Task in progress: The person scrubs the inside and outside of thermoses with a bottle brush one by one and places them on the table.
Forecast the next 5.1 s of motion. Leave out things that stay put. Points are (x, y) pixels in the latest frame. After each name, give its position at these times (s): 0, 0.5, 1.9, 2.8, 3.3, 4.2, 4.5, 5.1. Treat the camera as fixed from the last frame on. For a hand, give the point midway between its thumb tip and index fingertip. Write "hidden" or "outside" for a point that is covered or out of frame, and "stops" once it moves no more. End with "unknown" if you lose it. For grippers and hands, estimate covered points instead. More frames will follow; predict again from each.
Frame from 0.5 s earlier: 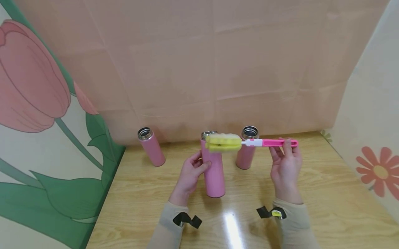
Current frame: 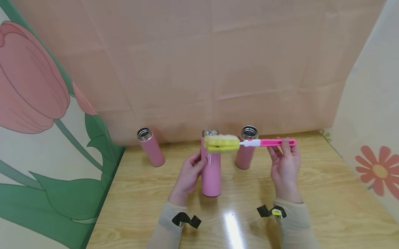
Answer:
pink thermos: (211, 163) (210, 162) (205, 157) (210, 162) (212, 164) (214, 164) (213, 164) (210, 161)
pink bottle brush with yellow sponge: (251, 143) (251, 146) (243, 165) (251, 144) (253, 142) (252, 142) (252, 146) (248, 155)
left hand: (214, 153) (212, 151) (205, 148) (207, 148) (214, 153) (216, 154) (214, 153) (210, 151)
right hand: (292, 138) (292, 139) (276, 142) (293, 139) (296, 139) (296, 139) (295, 139) (288, 140)

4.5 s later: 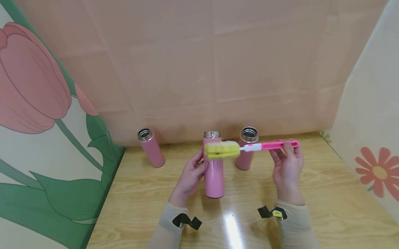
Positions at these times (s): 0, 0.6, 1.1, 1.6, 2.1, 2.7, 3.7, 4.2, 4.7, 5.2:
pink thermos: (213, 165) (210, 162) (208, 160) (205, 158) (208, 160) (211, 163) (214, 167) stops
pink bottle brush with yellow sponge: (252, 147) (248, 156) (245, 160) (243, 168) (249, 153) (253, 148) stops
left hand: (214, 154) (210, 152) (208, 151) (205, 149) (208, 151) (214, 154) stops
right hand: (295, 140) (287, 141) (282, 141) (276, 143) (288, 140) (295, 140) (301, 140) stops

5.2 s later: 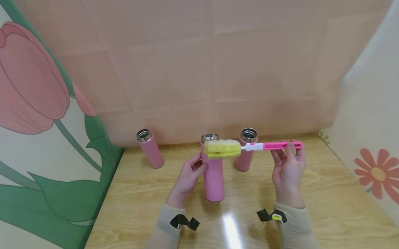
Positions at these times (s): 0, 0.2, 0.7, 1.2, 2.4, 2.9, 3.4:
pink thermos: (213, 168) (212, 167) (209, 165) (206, 162) (208, 167) (207, 170) (209, 170)
pink bottle brush with yellow sponge: (253, 147) (252, 149) (246, 159) (242, 172) (250, 150) (252, 149) (255, 147)
left hand: (215, 157) (213, 157) (209, 153) (207, 152) (210, 156) (214, 157) (213, 157)
right hand: (298, 141) (296, 140) (285, 141) (274, 145) (294, 141) (297, 141) (302, 141)

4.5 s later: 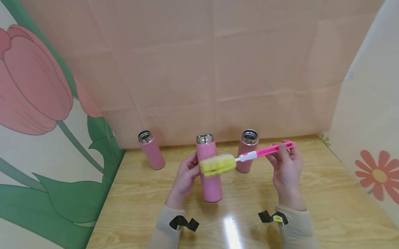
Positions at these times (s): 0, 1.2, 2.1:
pink thermos: hidden (205, 166) (212, 173)
pink bottle brush with yellow sponge: hidden (248, 163) (252, 149)

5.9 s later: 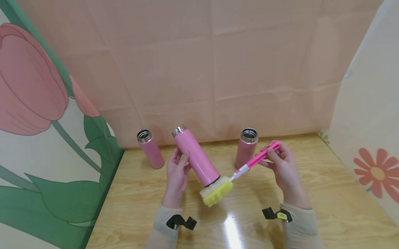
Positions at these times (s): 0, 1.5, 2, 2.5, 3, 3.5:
pink thermos: (196, 156) (180, 153) (177, 150) stops
pink bottle brush with yellow sponge: (240, 172) (233, 168) (214, 168) (213, 169) (217, 167) (227, 159)
left hand: (193, 146) (183, 150) (181, 148) (178, 147) (176, 145) (179, 147)
right hand: (275, 147) (246, 181) (227, 194) (224, 196) (228, 192) (240, 183)

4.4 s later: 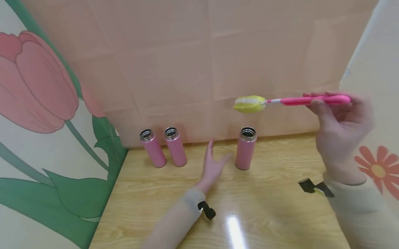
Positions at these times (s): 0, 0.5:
left hand: (228, 146) (250, 144)
right hand: (327, 98) (329, 84)

